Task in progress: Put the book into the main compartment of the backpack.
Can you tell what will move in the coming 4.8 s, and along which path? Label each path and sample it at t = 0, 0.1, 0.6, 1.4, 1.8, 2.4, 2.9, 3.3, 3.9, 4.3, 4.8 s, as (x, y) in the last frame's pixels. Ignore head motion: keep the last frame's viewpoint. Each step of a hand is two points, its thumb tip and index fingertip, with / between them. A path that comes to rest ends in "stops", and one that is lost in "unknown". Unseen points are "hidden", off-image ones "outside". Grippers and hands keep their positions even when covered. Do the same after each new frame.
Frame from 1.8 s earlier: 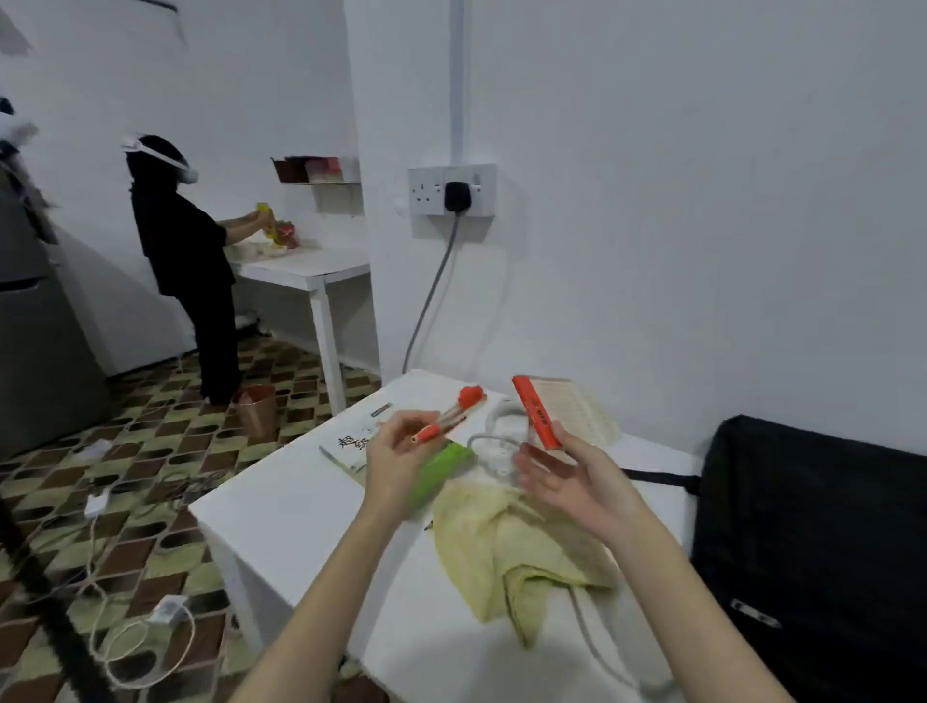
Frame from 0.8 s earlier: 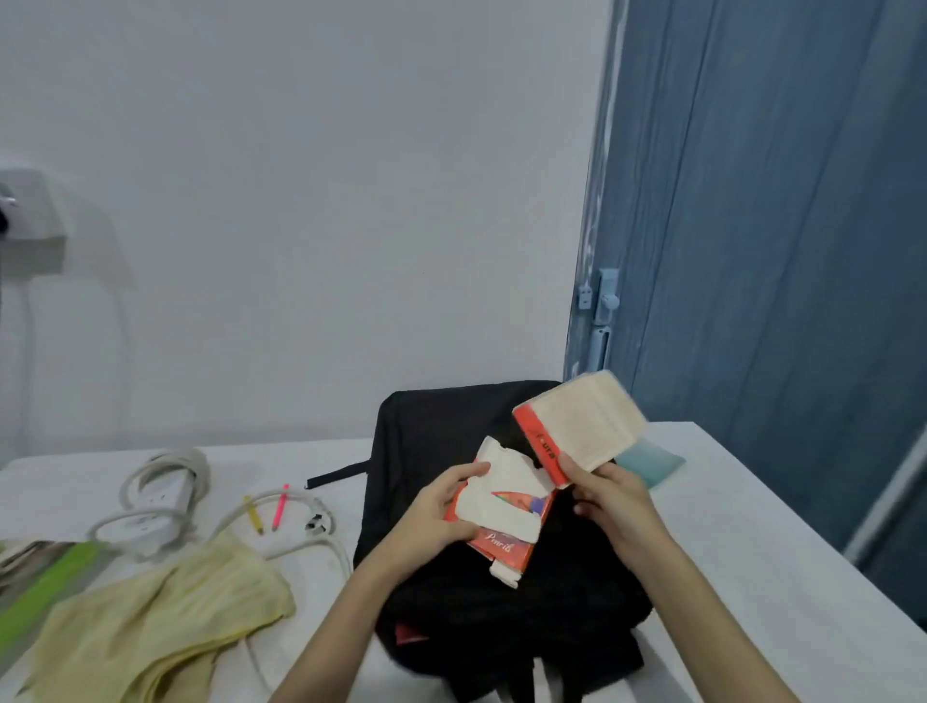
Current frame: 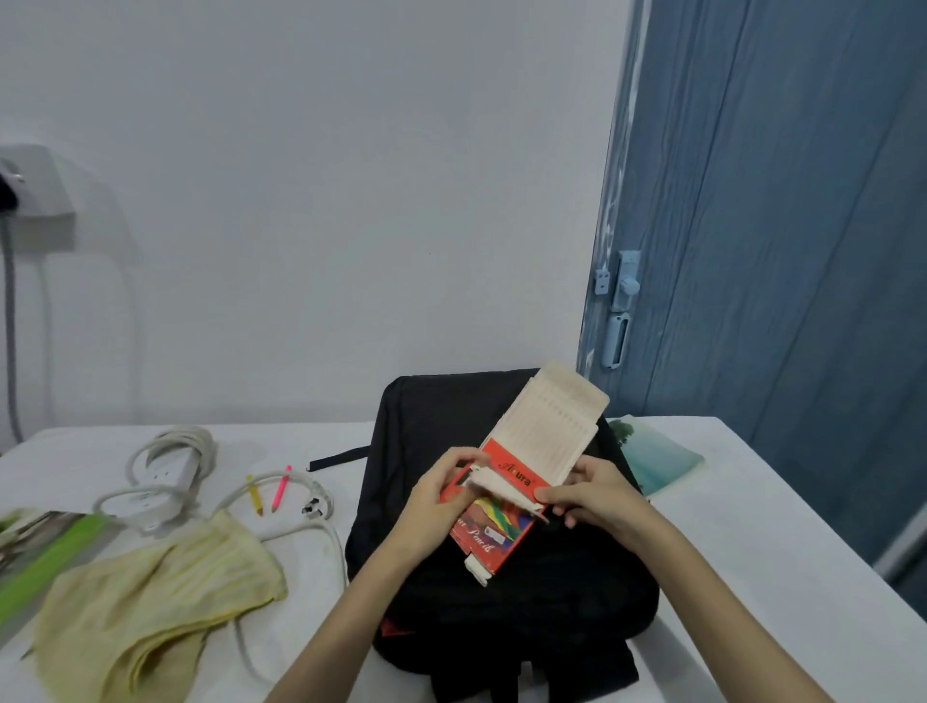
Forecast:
red colour pencil box: (491, 525) (493, 520) (504, 511) (493, 537) (494, 537) (498, 532) (500, 533) (496, 545) (514, 498) (518, 497) (509, 494)
beige cardboard pencil box insert: (543, 431) (546, 429) (550, 421) (549, 453) (553, 456) (556, 451) (561, 460) (557, 465) (576, 455) (575, 455) (559, 463)
left hand: (486, 481)/(490, 463) (489, 479)/(488, 444) (485, 465)/(474, 429) (485, 484)/(481, 475) (476, 478)/(475, 470) (477, 473)/(478, 459) (511, 524)/(493, 481) (473, 475)/(485, 484) (553, 531)/(500, 458) (551, 551)/(502, 440) (546, 539)/(499, 437)
right hand: (533, 498)/(537, 473) (532, 493)/(539, 466) (542, 471)/(552, 450) (535, 504)/(539, 487) (529, 511)/(533, 490) (535, 498)/(539, 481) (544, 503)/(549, 485) (547, 481)/(538, 491) (555, 481)/(550, 477) (574, 471)/(573, 464) (564, 470)/(556, 467)

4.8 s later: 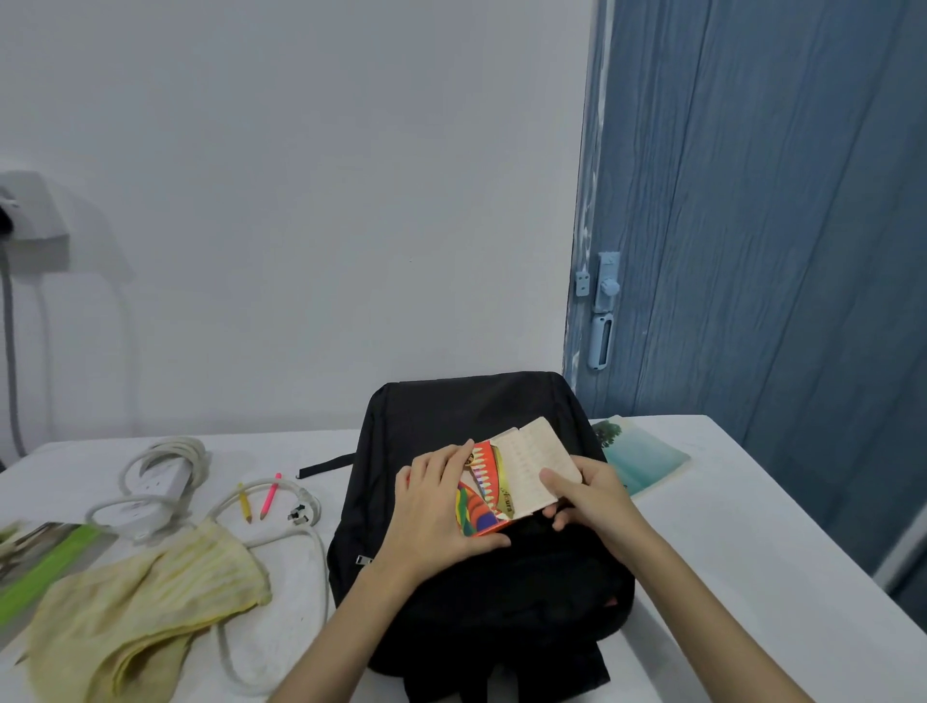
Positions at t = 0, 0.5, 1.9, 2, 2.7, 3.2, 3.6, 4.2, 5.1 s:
red colour pencil box: (482, 496) (472, 532) (760, 616) (749, 622) (743, 627) (743, 627) (747, 632) (737, 629) (724, 639)
beige cardboard pencil box insert: (532, 464) (516, 464) (753, 542) (740, 549) (725, 557) (725, 557) (730, 554) (740, 555) (735, 566)
black backpack: (482, 539) (482, 539) (472, 519) (473, 522) (457, 505) (456, 523) stops
brown pencil: hidden hidden hidden hidden (553, 580) (740, 513) (804, 534) (760, 543) (755, 583)
left hand: (517, 539)/(475, 439) (477, 475)/(474, 475) (624, 617)/(591, 546) (609, 567)/(591, 531) (485, 469)/(491, 449) (589, 569)/(588, 520) (733, 582)/(708, 545) (746, 587)/(720, 555) (715, 569)/(711, 574)
right hand: (539, 471)/(532, 468) (524, 469)/(518, 476) (774, 590)/(774, 590) (759, 594)/(772, 597) (544, 588)/(567, 579) (740, 542)/(739, 527) (798, 566)/(805, 536) (756, 568)/(742, 510) (736, 570)/(748, 552)

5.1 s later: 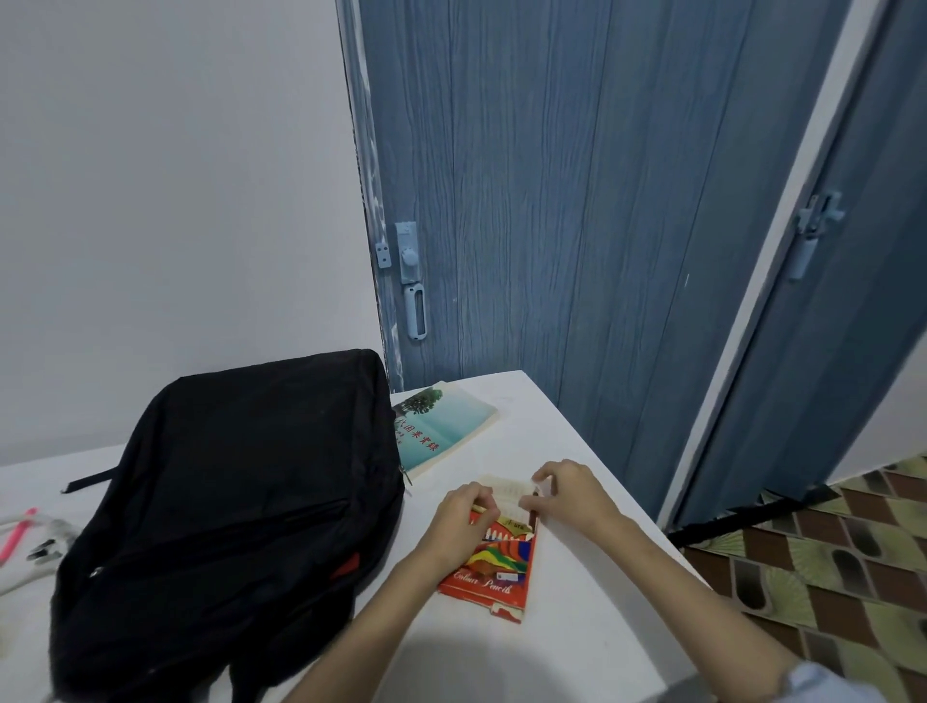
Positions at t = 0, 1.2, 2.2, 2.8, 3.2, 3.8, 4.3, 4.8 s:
red colour pencil box: (495, 562) (496, 569) (473, 568) (473, 568) (496, 583) (441, 477) (143, 497) outside
beige cardboard pencil box insert: (508, 497) (513, 501) (503, 509) (503, 509) (515, 505) (445, 424) (179, 427) outside
orange pencil: (292, 635) (292, 635) (292, 635) (477, 488) (518, 493) (458, 440) hidden hidden
left hand: (498, 504)/(494, 508) (510, 511)/(511, 504) (299, 453)/(316, 436) (438, 490)/(429, 460) (532, 570)/(484, 475) (480, 477)/(435, 423) (244, 476)/(167, 414) outside
right hand: (517, 500)/(532, 482) (524, 511)/(536, 510) (322, 613)/(337, 570) (506, 465)/(502, 453) (539, 469)/(550, 454) (478, 437)/(481, 430) (244, 426)/(262, 388) outside

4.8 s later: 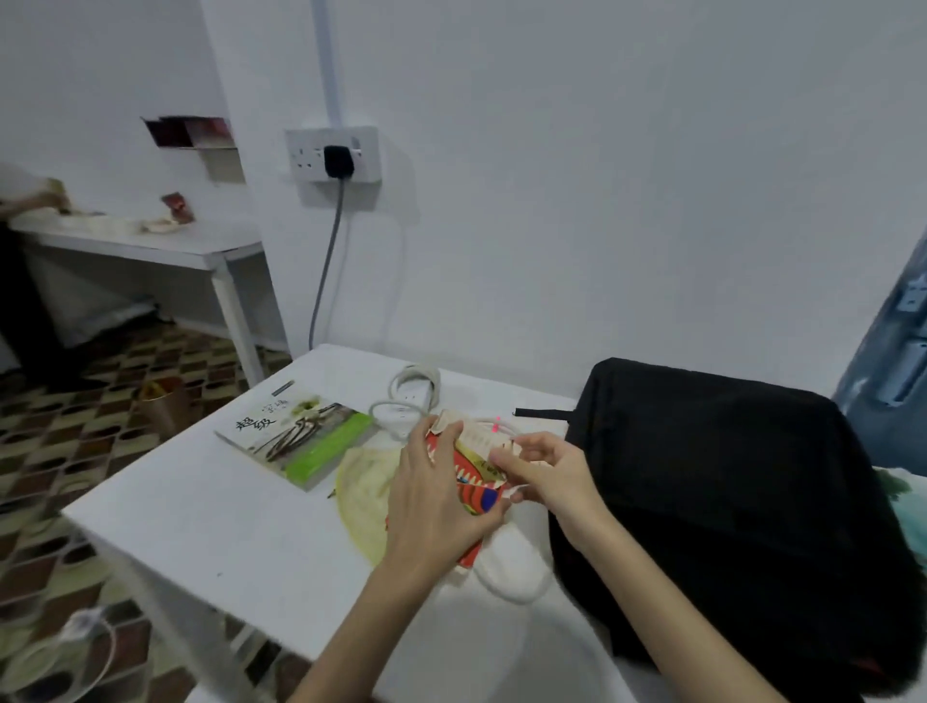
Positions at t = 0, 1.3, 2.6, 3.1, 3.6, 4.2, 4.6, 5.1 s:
red colour pencil box: (471, 493) (308, 434) (373, 426) (380, 422) (386, 388) (398, 388) stops
beige cardboard pencil box insert: (478, 438) (308, 380) (421, 382) (432, 385) (423, 353) (433, 354) (442, 357) (441, 357)
yellow striped cloth: (365, 496) (537, 499) (528, 581) stops
black pencil: hidden (365, 487) (434, 387) (454, 402) hidden hidden hidden hidden
pink pencil: (497, 426) (497, 426) (497, 426) (497, 426) (497, 426) (498, 420) (471, 369) (465, 376)
left hand: (515, 493)/(457, 422) (291, 399)/(289, 384) (413, 400)/(419, 383) (426, 397)/(432, 383) (410, 366)/(416, 351) (419, 368)/(426, 353) (432, 373)/(438, 357) (431, 370)/(437, 358)
right hand: (490, 456)/(506, 447) (503, 398)/(503, 398) (442, 382)/(449, 356) (448, 410)/(467, 394) (482, 428)/(488, 442) (508, 398)/(503, 396) (480, 340)/(479, 332) (467, 346)/(468, 339)

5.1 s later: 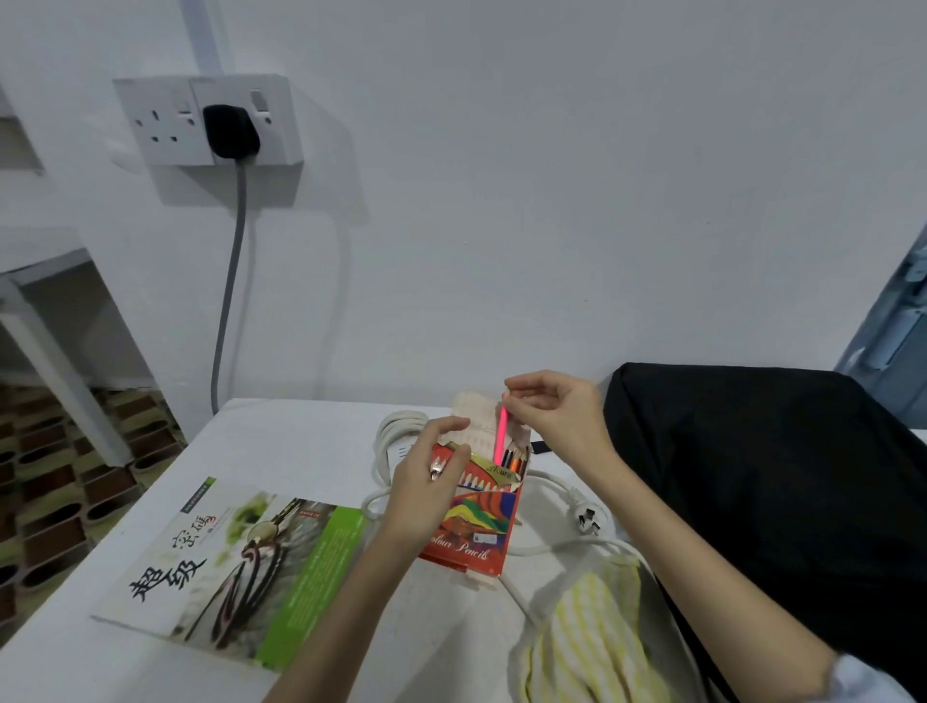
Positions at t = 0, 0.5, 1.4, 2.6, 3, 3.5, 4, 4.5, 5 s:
red colour pencil box: (477, 510) (451, 506) (453, 579) outside (435, 701) (434, 679) stops
beige cardboard pencil box insert: (485, 423) (461, 415) (456, 465) (426, 592) stops
black backpack: (782, 507) (782, 507) (782, 507) (782, 507) (782, 507) (782, 507) (782, 507) (751, 502) (871, 535)
green and white book: (235, 570) (235, 570) (235, 570) (212, 568) (155, 601) (168, 625) (168, 625) (170, 617) (240, 618)
pink pencil: (501, 433) (471, 443) hidden hidden hidden hidden hidden hidden hidden
yellow pencil: (508, 510) (508, 510) (475, 475) hidden hidden hidden hidden hidden hidden
left hand: (464, 440)/(468, 421) (433, 437)/(439, 415) (431, 500)/(438, 473) (305, 629)/(307, 568) (211, 668)/(246, 591) (513, 555)/(537, 560) (534, 549)/(542, 521) (302, 576)/(272, 544) (681, 517)/(672, 494)
right hand: (505, 395)/(506, 386) (519, 425)/(508, 418) (482, 418)/(492, 406) (433, 594)/(435, 561) (426, 580)/(429, 547) (730, 534)/(719, 527) (729, 572)/(766, 532) (662, 559)/(696, 527) (802, 455)/(805, 437)

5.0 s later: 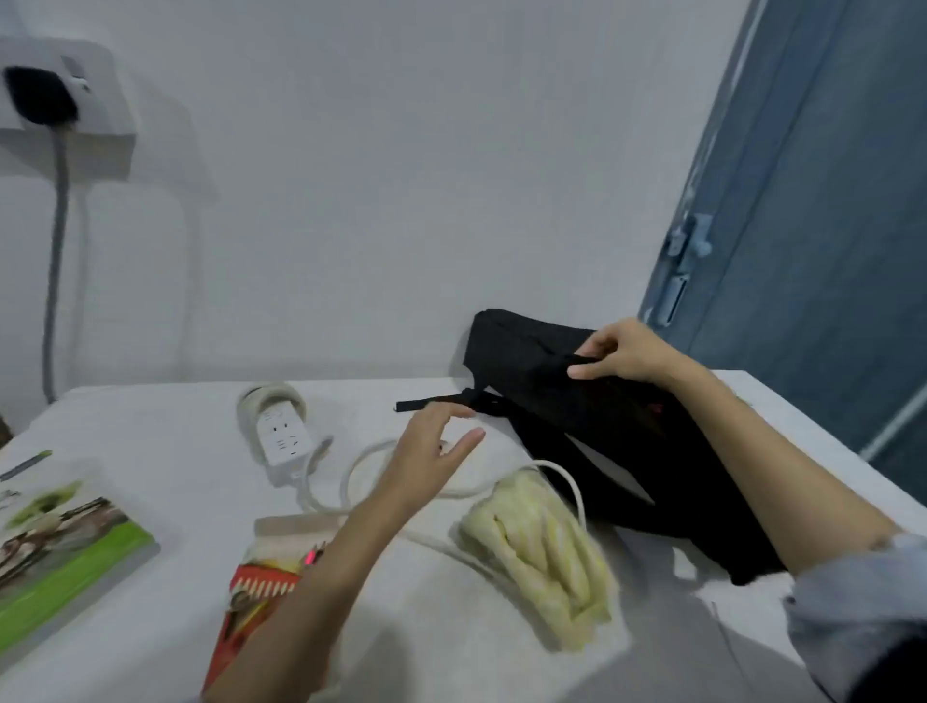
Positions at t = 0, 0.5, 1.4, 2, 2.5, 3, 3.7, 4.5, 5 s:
black backpack: (623, 435) (643, 440) (597, 466) (597, 436) (564, 422) (608, 457) (624, 462) (581, 463) (614, 438)
teal book: (718, 403) (718, 403) (718, 403) (736, 425) (809, 517) (793, 522) (827, 574) (853, 493) (723, 513)
left hand: (481, 431)/(478, 417) (465, 393)/(508, 426) (595, 398)/(579, 394) (664, 403)/(657, 392) (564, 335)/(586, 328) (713, 452)/(699, 443) (672, 558)/(646, 520) (577, 510)/(563, 406) (585, 344)/(569, 319)
right hand: (569, 377)/(574, 366) (542, 442)/(553, 424) (727, 466)/(742, 463) (715, 455)/(733, 474) (819, 511)/(846, 513) (760, 484)/(797, 479) (809, 501)/(850, 495) (901, 405)/(893, 407) (841, 502)/(744, 480)

